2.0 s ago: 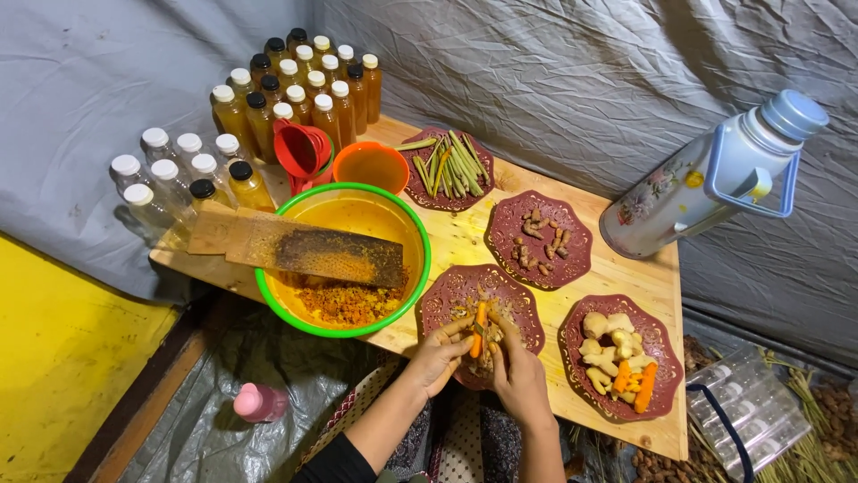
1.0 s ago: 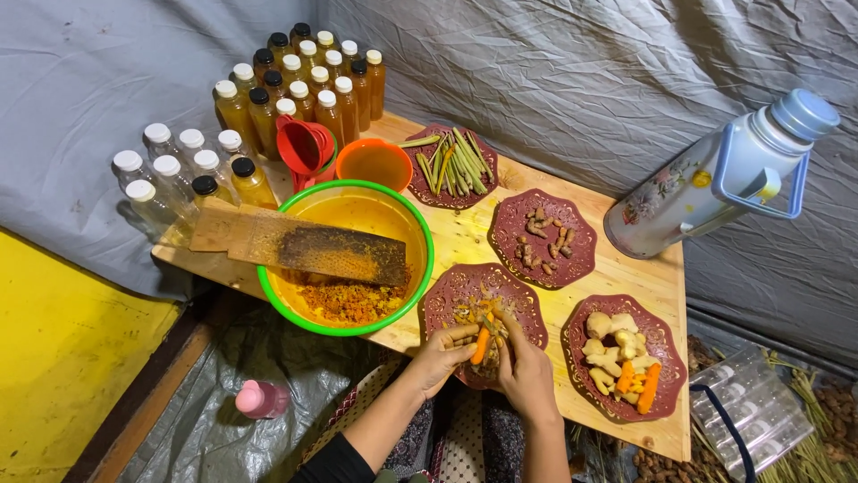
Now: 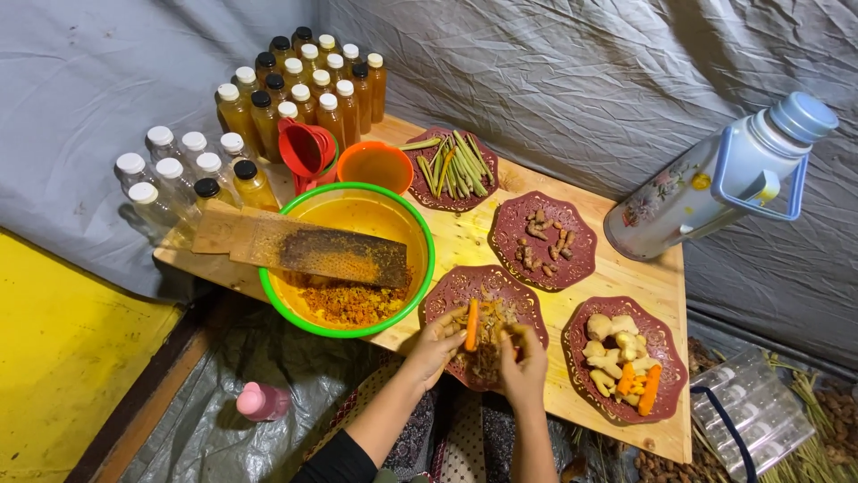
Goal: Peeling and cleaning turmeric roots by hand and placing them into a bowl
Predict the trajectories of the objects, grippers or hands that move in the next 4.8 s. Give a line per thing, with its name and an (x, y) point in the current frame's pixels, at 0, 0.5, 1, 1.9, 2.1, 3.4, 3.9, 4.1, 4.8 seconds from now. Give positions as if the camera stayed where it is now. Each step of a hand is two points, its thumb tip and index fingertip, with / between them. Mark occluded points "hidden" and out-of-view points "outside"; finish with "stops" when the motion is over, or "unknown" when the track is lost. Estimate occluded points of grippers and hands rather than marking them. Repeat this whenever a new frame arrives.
peeled orange turmeric root: (472, 325) (471, 321) (472, 321) (480, 326) (484, 335) (486, 348) (486, 349) (487, 349) (483, 342)
small paring knife: (509, 342) (479, 356) (478, 351) (488, 356) (492, 352) (498, 349) (496, 342) (498, 340) (509, 335)
left hand: (465, 333)/(467, 307) (465, 331)/(467, 302) (468, 329)/(466, 294) (475, 344)/(479, 301) (477, 349)/(484, 308) (483, 357)/(489, 315) (479, 362)/(482, 320) (478, 362)/(483, 323) (478, 355)/(487, 307)
right hand: (502, 334)/(498, 327) (484, 370)/(484, 335) (489, 372)/(487, 336) (494, 375)/(495, 329) (499, 372)/(503, 326) (506, 360)/(505, 336) (503, 355)/(500, 320) (503, 355)/(501, 322) (513, 336)/(508, 318)

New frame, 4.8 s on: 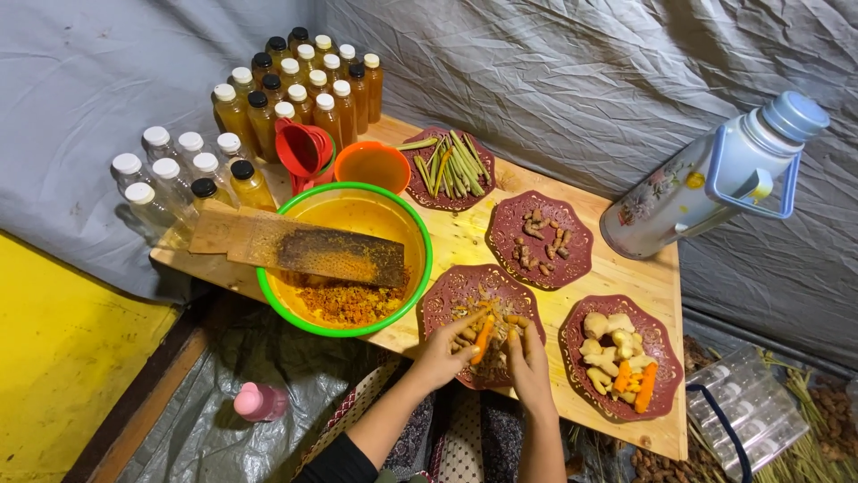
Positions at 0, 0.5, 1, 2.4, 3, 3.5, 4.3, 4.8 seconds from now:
peeled orange turmeric root: (481, 339) (477, 329) (471, 320) (486, 325) (488, 330) stops
small paring knife: (507, 333) (524, 342) (482, 352) (487, 354) (491, 349) (494, 341) stops
left hand: (476, 353)/(485, 305) (467, 341)/(474, 310) (463, 330)/(467, 303) (482, 345)/(485, 304) stops
right hand: (510, 334)/(505, 316) (516, 335)/(515, 324) (484, 367)/(479, 334) (495, 366)/(497, 335) (499, 365)/(500, 333) (503, 357)/(509, 320) (504, 357)/(507, 322) (506, 352)/(506, 326)

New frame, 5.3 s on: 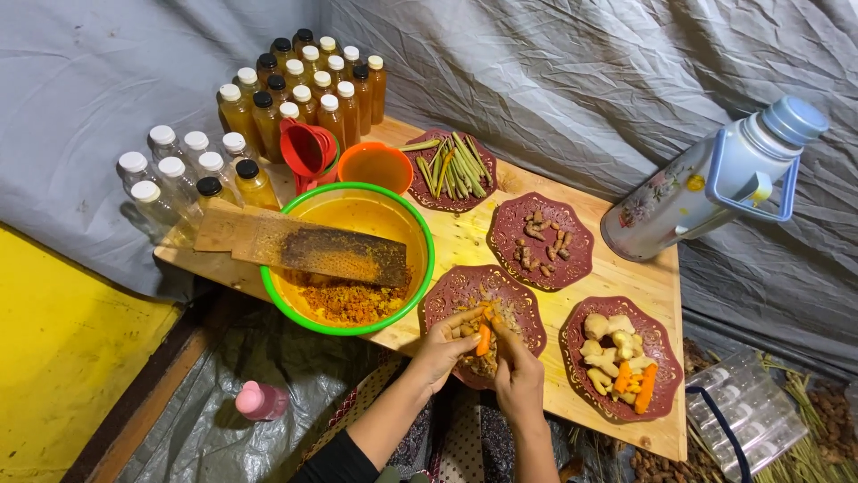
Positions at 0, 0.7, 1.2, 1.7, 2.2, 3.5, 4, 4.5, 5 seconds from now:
small paring knife: (495, 337) (493, 340) (483, 350) (485, 352) (488, 349) (493, 347) (497, 348) (499, 343) (498, 341)
left hand: (480, 340)/(481, 307) (472, 336)/(473, 300) (476, 325)/(474, 287) (475, 334)/(481, 294) (478, 340)/(489, 298) (481, 353)/(491, 312) (481, 355)/(492, 319) (475, 346)/(494, 315) (474, 330)/(479, 295)

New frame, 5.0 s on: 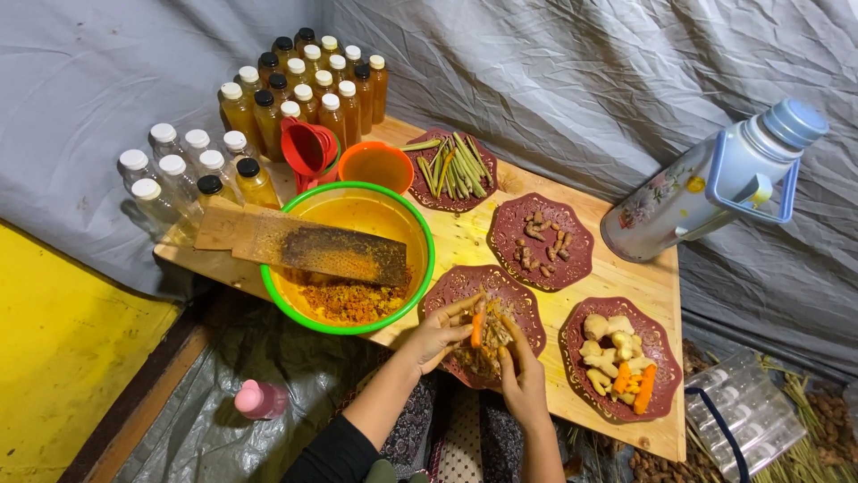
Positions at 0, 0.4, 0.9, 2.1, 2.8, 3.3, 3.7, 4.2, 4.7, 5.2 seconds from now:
small paring knife: (497, 339) (484, 346) (485, 347) (491, 345) (497, 344) (497, 343) (497, 343) (505, 338) (485, 354) (490, 353)
right hand: (501, 353)/(507, 316) (489, 363)/(489, 324) (494, 368)/(489, 328) (504, 365)/(499, 325) (505, 363)/(500, 322) (505, 363)/(499, 323) (505, 365)/(498, 322) (507, 347)/(503, 319) (491, 372)/(487, 333) (493, 365)/(487, 331)

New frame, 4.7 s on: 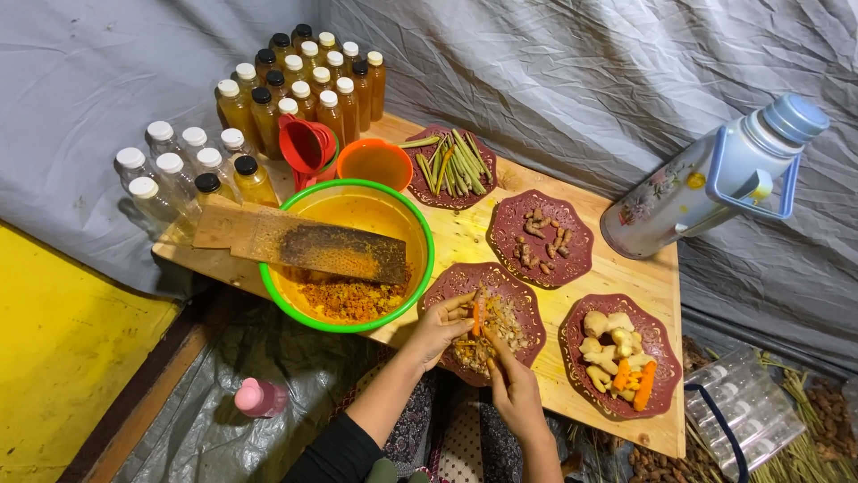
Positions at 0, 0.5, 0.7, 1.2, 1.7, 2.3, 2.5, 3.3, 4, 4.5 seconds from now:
small paring knife: (485, 352) (490, 350) (500, 344) (505, 339) (513, 339) (478, 352) (476, 351) (500, 346) (502, 355) (487, 355)
left hand: (472, 324)/(472, 290) (473, 324)/(474, 290) (471, 321)/(471, 286) (468, 329)/(467, 295) (470, 334)/(470, 300) (468, 329)/(470, 297) (468, 329)/(470, 298) (481, 320)/(483, 283) (482, 320)/(503, 304) (479, 328)/(488, 296)
right hand: (492, 369)/(488, 331) (493, 363)/(487, 329) (504, 353)/(511, 320) (507, 341)/(521, 339) (516, 352)/(528, 327) (491, 373)/(485, 335) (492, 372)/(487, 334) (511, 361)/(517, 329) (513, 366)/(525, 322) (497, 375)/(498, 335)

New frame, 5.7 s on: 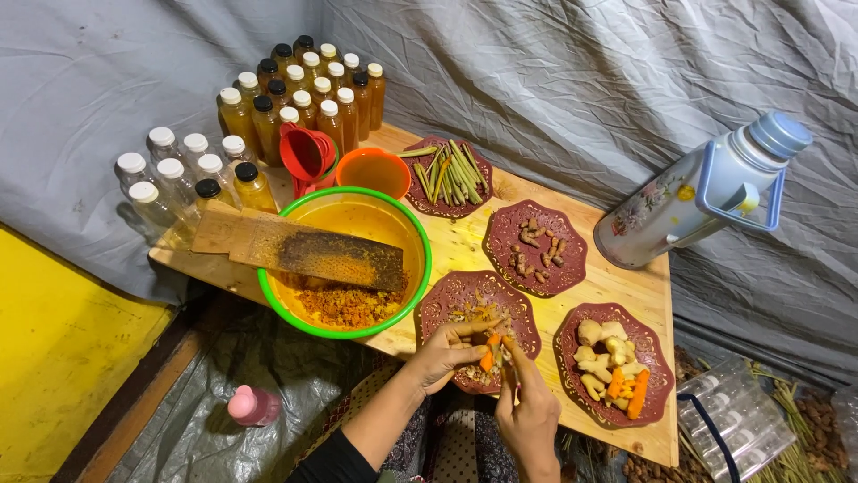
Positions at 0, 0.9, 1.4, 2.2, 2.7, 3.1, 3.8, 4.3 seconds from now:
peeled orange turmeric root: (491, 352) (487, 346) (487, 351) (485, 353) (486, 355) (489, 356) (485, 347) (478, 331)
small paring knife: (504, 353) (501, 350) (498, 343) (497, 340) (498, 339) (501, 332) (508, 330) (493, 347)
left hand: (485, 355)/(494, 326) (483, 352)/(488, 320) (483, 355)/(488, 321) (480, 358)/(483, 325) (482, 361)/(485, 327) (483, 363)/(492, 328) (479, 353)/(489, 318) (472, 337)/(477, 305)
right hand: (512, 377)/(513, 340) (508, 372)/(507, 335) (507, 365)/(513, 322) (506, 358)/(507, 321) (508, 359)/(510, 323) (511, 352)/(510, 325) (510, 344)/(509, 319) (494, 358)/(498, 322)

